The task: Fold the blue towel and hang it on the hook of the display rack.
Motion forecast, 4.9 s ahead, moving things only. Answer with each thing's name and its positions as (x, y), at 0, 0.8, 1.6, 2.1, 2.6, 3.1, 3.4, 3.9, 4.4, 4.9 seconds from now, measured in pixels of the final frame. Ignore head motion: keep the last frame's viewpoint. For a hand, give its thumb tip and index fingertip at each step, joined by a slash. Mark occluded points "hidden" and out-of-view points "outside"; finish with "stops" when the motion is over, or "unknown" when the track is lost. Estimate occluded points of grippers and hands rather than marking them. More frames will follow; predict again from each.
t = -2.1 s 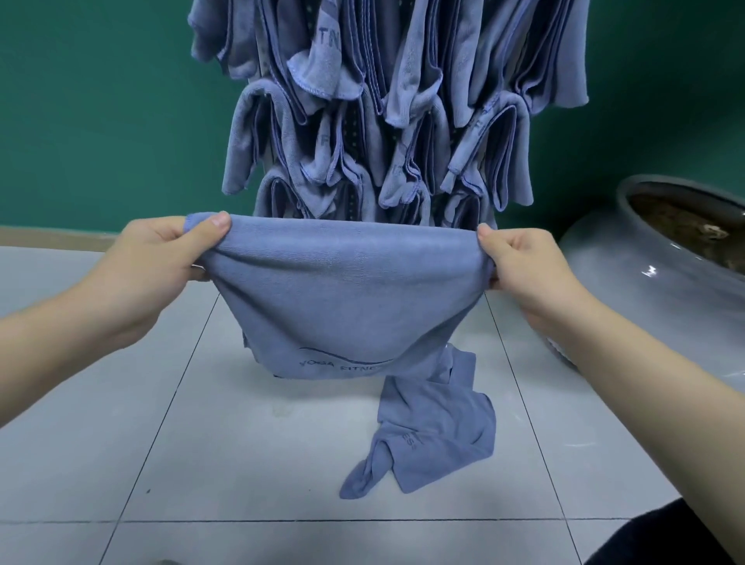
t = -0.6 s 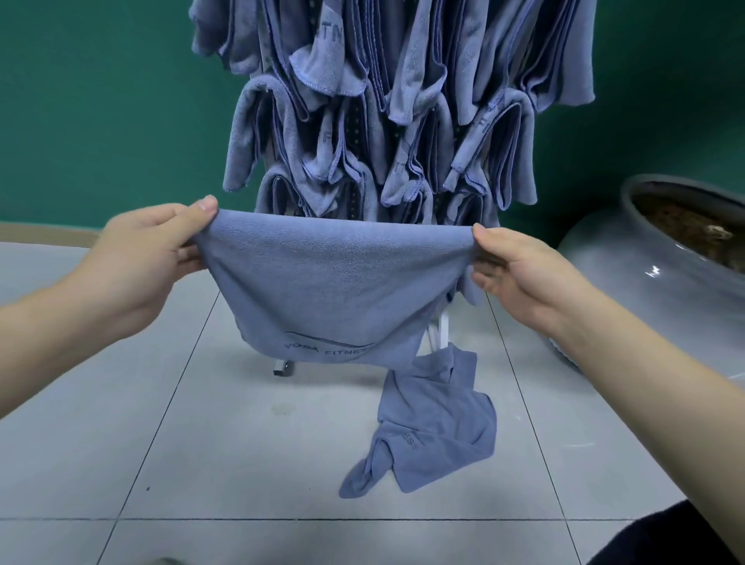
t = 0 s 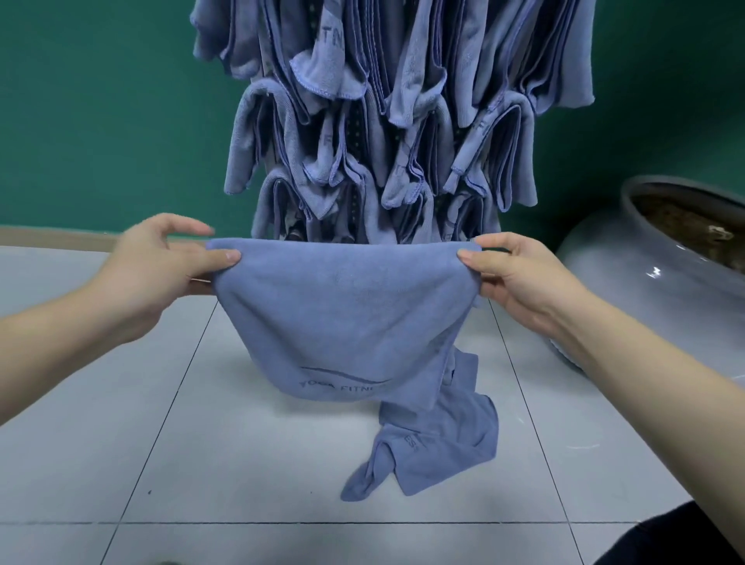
blue towel with printed logo: (346, 317) (353, 336) (367, 334) (381, 339) (386, 325) (351, 315) (364, 315) (349, 325) (386, 273) (365, 319)
left hand: (234, 254)/(216, 239) (329, 263)/(318, 272) (362, 285)/(401, 268) (351, 319)/(331, 312) (333, 279)/(298, 299) (324, 264)/(295, 235) (326, 308)/(311, 313) (347, 282)/(342, 244) (377, 266)/(372, 251) (389, 278)/(367, 222)
right hand: (460, 255)/(468, 246) (391, 274)/(380, 282) (397, 263)/(377, 262) (415, 244)/(392, 259) (424, 226)/(427, 260) (412, 253)/(393, 255) (405, 260)/(390, 259) (401, 255)/(382, 264) (419, 217)/(411, 264) (386, 246)/(383, 255)

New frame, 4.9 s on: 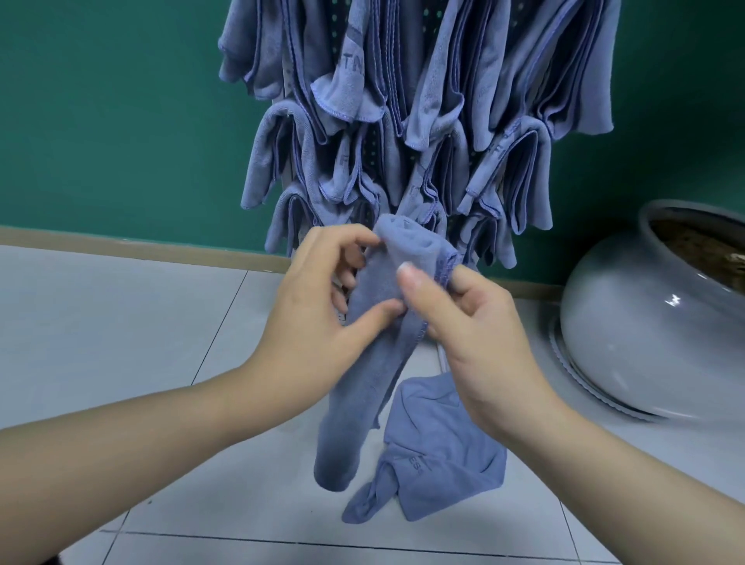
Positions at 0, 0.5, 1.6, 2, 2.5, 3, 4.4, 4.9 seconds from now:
blue towel with printed logo: (375, 344) (390, 326) (385, 329) (350, 339) (342, 345) (430, 268) outside outside
left hand: (400, 302)/(380, 246) (424, 349)/(419, 346) (390, 349)/(397, 327) (375, 338)/(390, 313) (379, 318)/(377, 302) (411, 255)/(422, 199) outside outside
right hand: (399, 272)/(395, 279) (424, 229)/(410, 222) (484, 257)/(474, 262) (429, 322)/(429, 244) (403, 315)/(382, 253) (469, 237)/(456, 237) outside outside

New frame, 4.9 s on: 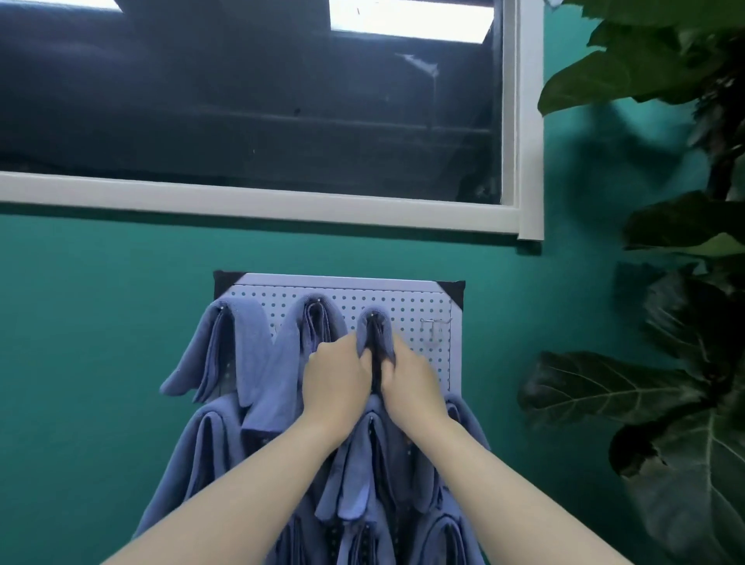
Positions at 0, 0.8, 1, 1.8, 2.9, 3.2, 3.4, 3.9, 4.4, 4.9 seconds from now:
left hand: (361, 345)/(355, 366) outside/(343, 485) outside outside outside outside outside outside outside outside
right hand: (387, 354)/(372, 352) (375, 503)/(389, 444) outside outside outside outside outside outside outside outside

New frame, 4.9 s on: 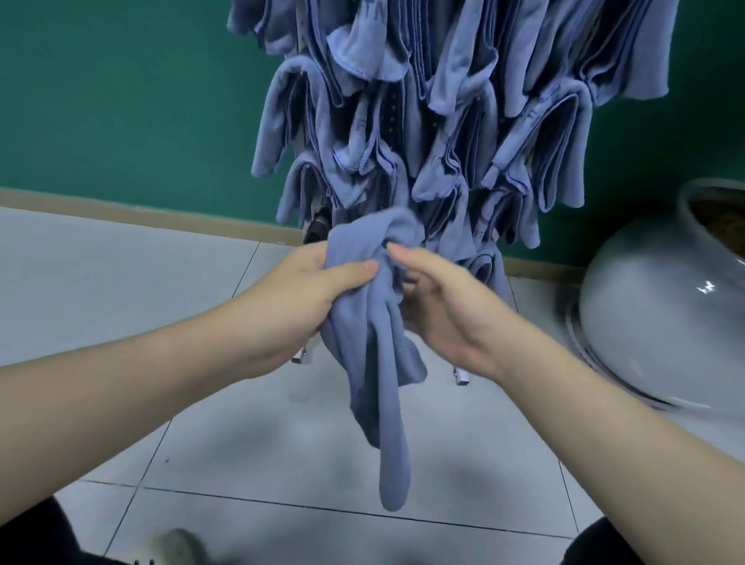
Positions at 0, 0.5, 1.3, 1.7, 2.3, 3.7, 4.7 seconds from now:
blue towel with printed logo: (372, 332) (336, 347) (376, 330) (378, 327) (377, 338) (366, 299) (374, 328)
left hand: (369, 267)/(387, 272) (323, 321)/(331, 281) (268, 248)/(289, 271) (266, 221)/(285, 262) (283, 249)/(284, 284) (237, 205)/(220, 219) (376, 257)/(356, 275)
right hand: (380, 252)/(358, 264) (370, 323)/(348, 331) (483, 290)/(466, 299) (496, 280)/(476, 283) (514, 274)/(491, 276) (527, 271)/(537, 252) (424, 273)/(401, 282)

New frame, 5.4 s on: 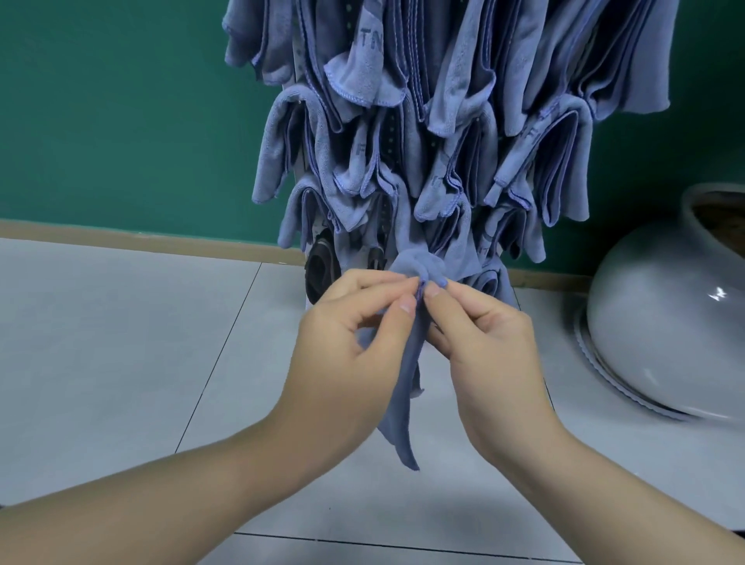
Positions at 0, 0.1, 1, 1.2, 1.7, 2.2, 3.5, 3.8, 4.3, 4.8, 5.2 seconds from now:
blue towel with printed logo: (405, 350) (410, 355) (432, 378) (433, 376) (406, 373) (409, 299) (480, 296) (523, 286) (506, 315) (415, 369) (416, 412)
left hand: (406, 298)/(436, 290) (409, 306)/(438, 281) (394, 317)/(371, 331) (378, 275)/(369, 301) (394, 318)/(386, 278) (418, 286)/(404, 261) (444, 388)/(430, 373) (426, 411)/(424, 387) (488, 372)/(468, 327) (447, 328)/(456, 294) (458, 388)/(457, 327)
right hand: (430, 291)/(403, 306) (434, 281)/(410, 307) (499, 252)/(481, 288) (479, 272)/(476, 292) (449, 283)/(429, 291) (436, 256)/(435, 298) (530, 208)/(484, 198) (614, 182)/(583, 174) (589, 192)/(538, 191) (497, 356)/(510, 233) (488, 357)/(469, 277)

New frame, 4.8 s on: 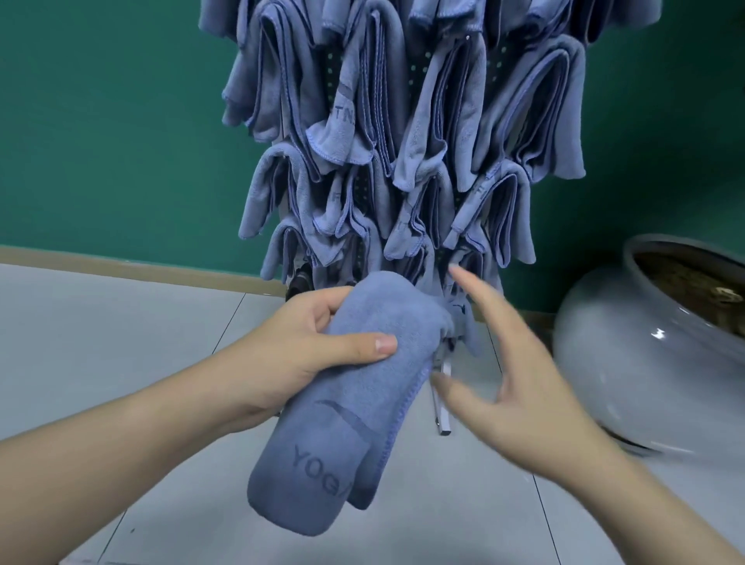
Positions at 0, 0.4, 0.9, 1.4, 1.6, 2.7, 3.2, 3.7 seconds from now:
blue towel with printed logo: (361, 384) (363, 424) (405, 365) (518, 101) outside outside outside outside
left hand: (390, 350)/(402, 323) (396, 400)/(404, 351) (430, 429)/(398, 314) (429, 183)/(476, 71) (455, 61)/(505, 21) outside outside outside
right hand: (435, 376)/(445, 273) (432, 378)/(415, 309) (436, 355)/(416, 285) (555, 134)/(528, 51) outside outside outside outside

